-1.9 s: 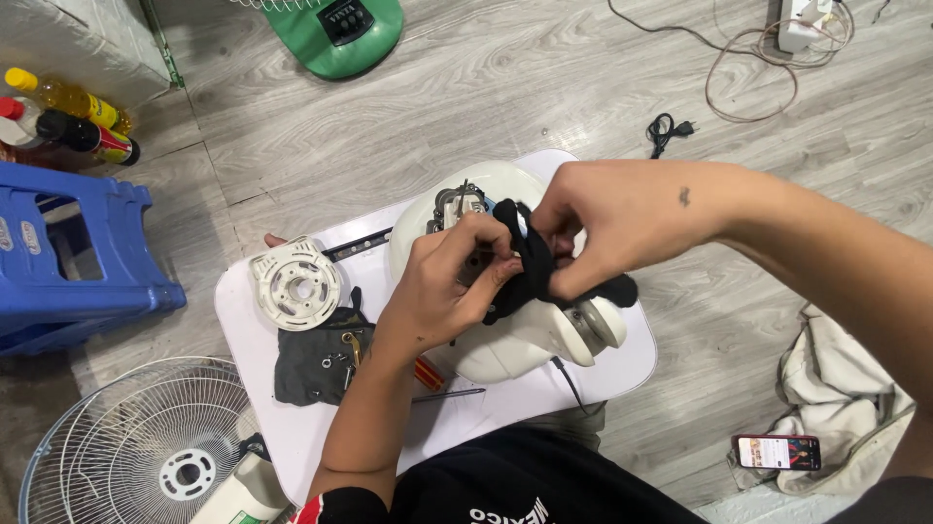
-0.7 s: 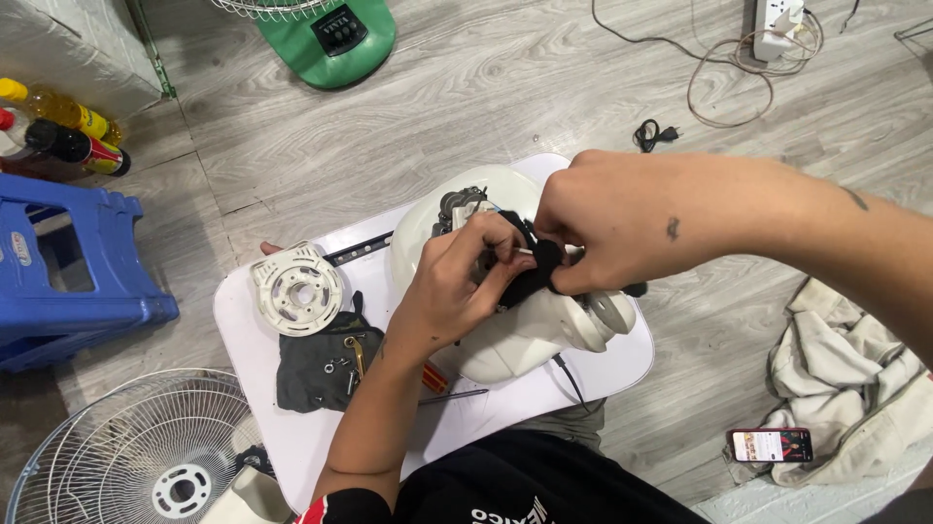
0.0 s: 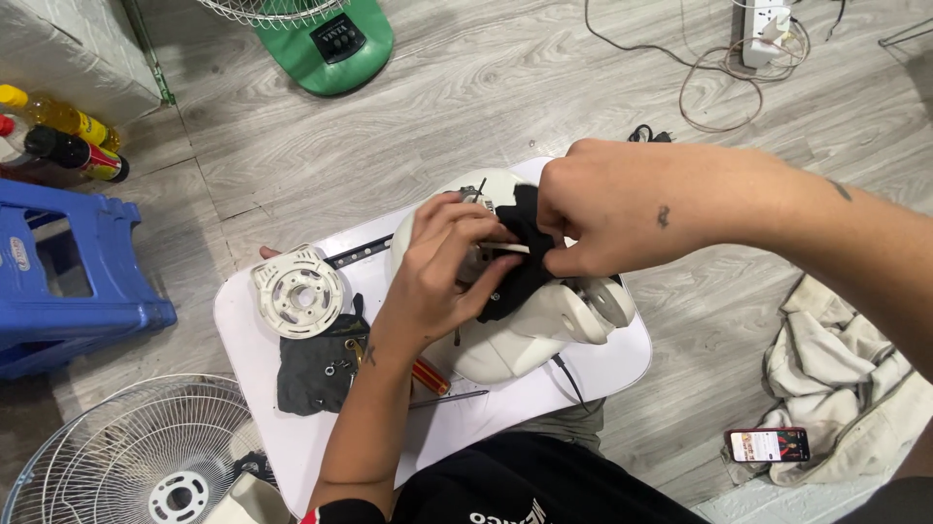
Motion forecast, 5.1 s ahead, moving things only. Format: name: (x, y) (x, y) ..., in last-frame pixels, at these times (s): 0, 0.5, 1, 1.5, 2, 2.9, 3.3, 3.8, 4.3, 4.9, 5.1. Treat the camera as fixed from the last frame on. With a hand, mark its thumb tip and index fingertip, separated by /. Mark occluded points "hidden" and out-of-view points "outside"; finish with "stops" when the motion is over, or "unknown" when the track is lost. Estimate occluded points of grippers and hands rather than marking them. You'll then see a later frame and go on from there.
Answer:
black cloth: (525, 262) (512, 291) (514, 294) (525, 245) (848, 252) (615, 330) (617, 329) (644, 355) (614, 330) stops
white fan stand with motor: (518, 323) (530, 319) (538, 320) (521, 317) (570, 271) (604, 259) (589, 274) (586, 271) (576, 283) stops
left hand: (514, 261)/(505, 234) (490, 241)/(463, 254) (493, 239)/(459, 255) (496, 245)/(473, 241) (617, 365)/(579, 238) (615, 325)/(598, 243) (607, 321)/(597, 242) (606, 327)/(595, 247) (610, 337)/(590, 247) stops
right hand: (565, 260)/(602, 263) (544, 266)/(583, 259) (544, 256)/(581, 252) (562, 212)/(571, 210) (900, 313)/(811, 211) (621, 368)/(621, 319) (640, 351)/(632, 313) (638, 381)/(660, 365) (614, 368)/(624, 321) (612, 367)/(620, 312) (613, 365)/(617, 309)

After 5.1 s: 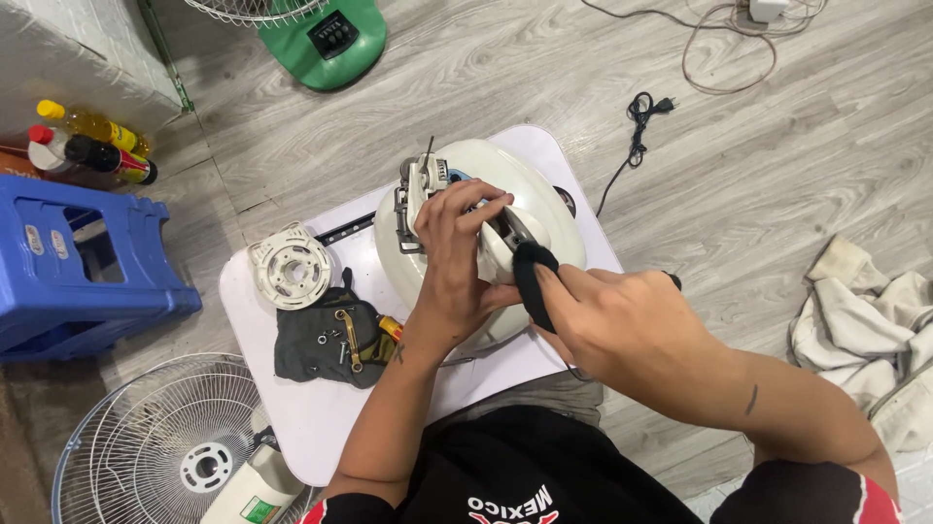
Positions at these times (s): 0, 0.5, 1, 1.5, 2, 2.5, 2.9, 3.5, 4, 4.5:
black cloth: (534, 279) (603, 299) (542, 283) (611, 317) (586, 347) (571, 337) (534, 283) (548, 307) (433, 435) (304, 491)
white fan stand with motor: (499, 245) (498, 244) (501, 238) (503, 242) (524, 233) (513, 228) (500, 230) (487, 238) (480, 266) (480, 266)
metal screwdriver shaft: (460, 358) (460, 358) (460, 358) (460, 358) (460, 358) (460, 358) (460, 358) (460, 358) (460, 358) (422, 360)
left hand: (553, 292)/(510, 201) (553, 288)/(508, 203) (560, 295)/(512, 196) (553, 287)/(516, 205) (565, 279)/(518, 181) (560, 248)/(520, 199) (553, 241)/(512, 198) (553, 265)/(495, 188) (438, 445)/(421, 429) (306, 490)/(285, 506)
right hand: (541, 318)/(539, 261) (593, 321)/(602, 325) (536, 321)/(541, 268) (592, 332)/(607, 335) (565, 386)/(573, 365) (552, 365)/(579, 360) (540, 313)/(535, 265) (548, 328)/(554, 318) (453, 446)/(441, 441) (436, 378)/(422, 371)

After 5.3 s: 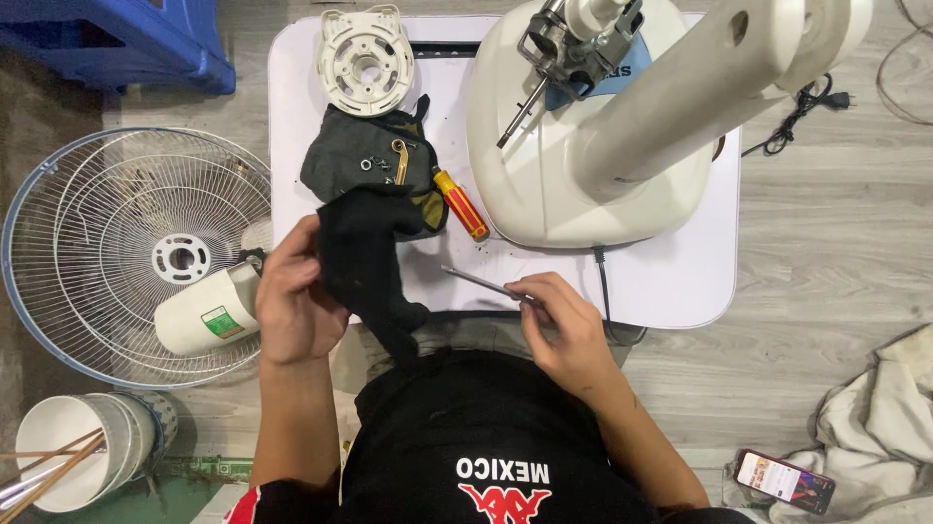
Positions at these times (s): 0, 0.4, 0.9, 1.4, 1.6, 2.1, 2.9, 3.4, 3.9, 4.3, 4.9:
black cloth: (367, 265) (421, 271) (485, 256) (526, 296) (545, 298) (546, 304) (577, 270) (571, 311) (563, 289) (576, 276) (545, 262)
metal screwdriver shaft: (488, 285) (471, 301) (510, 292) hidden hidden hidden (566, 322) hidden hidden hidden hidden
left hand: (319, 273)/(345, 214) (414, 290)/(419, 271) (481, 289)/(501, 269) (539, 307)/(548, 283) (540, 328)/(582, 260) (554, 338)/(593, 284) (547, 272)/(557, 270) (593, 300)/(609, 282) (588, 298)/(613, 265) (566, 272)/(582, 254) (551, 289)/(567, 271)
right hand: (522, 303)/(504, 289) (510, 314)/(492, 300) (524, 320)/(546, 259) (550, 334)/(545, 281) (548, 339)/(549, 289) (550, 325)/(546, 296) (565, 350)/(626, 271) (562, 322)/(560, 292) (555, 313)/(546, 317) (562, 302)/(561, 269) (566, 305)/(541, 284)

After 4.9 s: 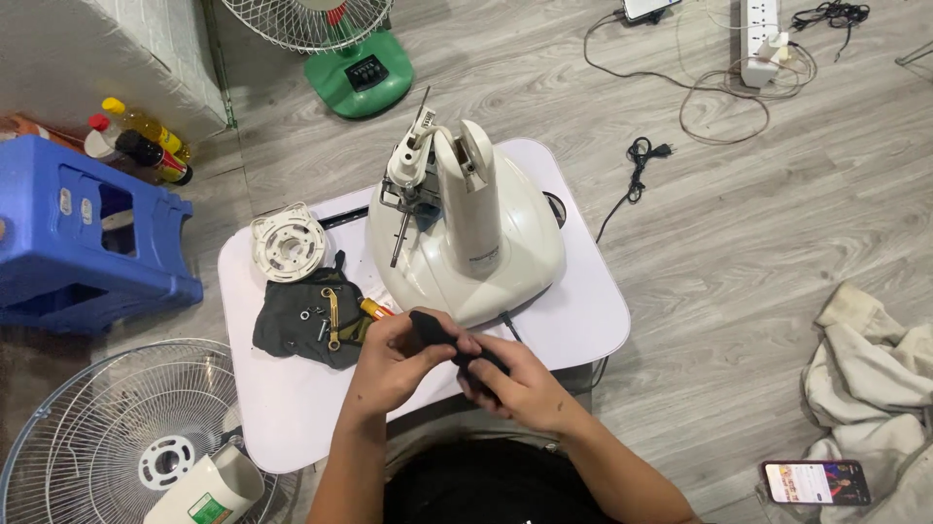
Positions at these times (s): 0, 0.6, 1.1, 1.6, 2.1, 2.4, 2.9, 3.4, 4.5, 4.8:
black cloth: (442, 338) (508, 337) (562, 326) (551, 347) (573, 317) (670, 265) (655, 279) (659, 288) (448, 162) (438, 117)
white fan stand with motor: (471, 230) (471, 230) (471, 230) (471, 230) (471, 230) (471, 230) (470, 240) (464, 246) (468, 259) (467, 260)
left hand: (451, 356)/(454, 337) (443, 294)/(447, 279) (480, 332)/(476, 308) (465, 325)/(478, 314) (473, 322)/(470, 301) (470, 289)/(455, 253) (513, 187)/(419, 118) (479, 196)/(436, 138) (501, 224)/(451, 166) (494, 218)/(448, 156)
right hand: (473, 366)/(452, 358) (482, 356)/(524, 339) (550, 316)/(584, 318) (535, 342)/(575, 349) (574, 305)/(619, 287) (698, 258)/(690, 247) (678, 273)/(707, 247) (669, 273)/(724, 261) (439, 172)/(421, 86) (430, 144)/(412, 14)

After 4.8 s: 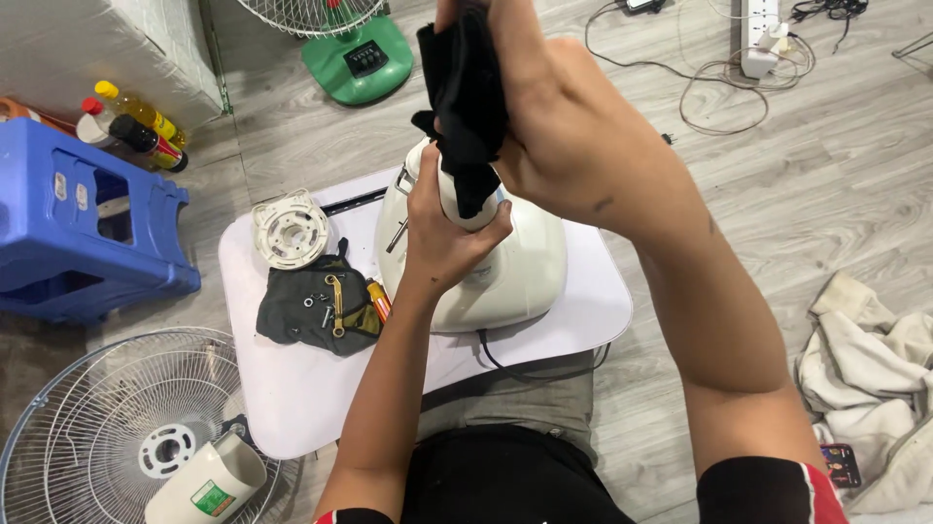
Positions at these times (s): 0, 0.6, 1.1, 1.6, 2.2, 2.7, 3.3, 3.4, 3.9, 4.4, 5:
black cloth: (464, 102) (466, 108) (442, 117) (418, 117) (419, 101) (437, 87) (485, 84) (488, 88) (484, 113) (477, 109) (491, 99)
left hand: (506, 208)/(461, 143) (508, 210)/(464, 142) (511, 209)/(481, 178) (512, 210)/(475, 178) (520, 211)/(477, 155) (514, 211)/(472, 140) (509, 215)/(468, 136) (508, 215)/(469, 137) (509, 213)/(463, 140) (505, 211)/(467, 148) (506, 216)/(467, 141)
right hand: (452, 130)/outside (507, 105)/outside (451, 127)/(409, 18) (463, 133)/(390, 11) (472, 109)/(410, 0) (476, 83)/(472, 49) (476, 83)/(505, 37) (479, 94)/(505, 10) (518, 131)/(489, 34) (497, 136)/(487, 43) (517, 112)/outside

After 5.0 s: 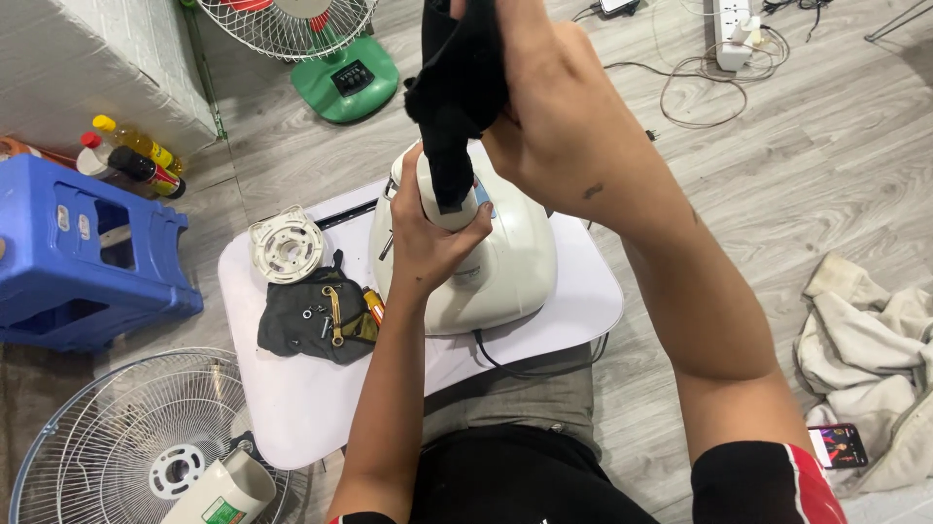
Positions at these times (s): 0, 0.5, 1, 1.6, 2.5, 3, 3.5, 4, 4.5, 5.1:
black cloth: (455, 95) (434, 117) (431, 104) (413, 104) (436, 108) (450, 123) (448, 127) (449, 154) (449, 145) (440, 157)
left hand: (488, 210)/(445, 140) (486, 211)/(451, 176) (485, 213)/(447, 159) (488, 214)/(449, 166) (487, 211)/(442, 139) (484, 212)/(441, 143) (485, 214)/(444, 136) (483, 222)/(428, 142) (487, 213)/(440, 152) (497, 210)/(447, 143)
right hand: (482, 106)/outside (462, 138)/(430, 33) (467, 126)/(441, 3) (449, 126)/outside (482, 122)/(441, 27) (469, 142)/(442, 63) (464, 155)/(440, 78) (451, 163)/(455, 110) (461, 170)/(444, 100) (443, 167)/(444, 111)

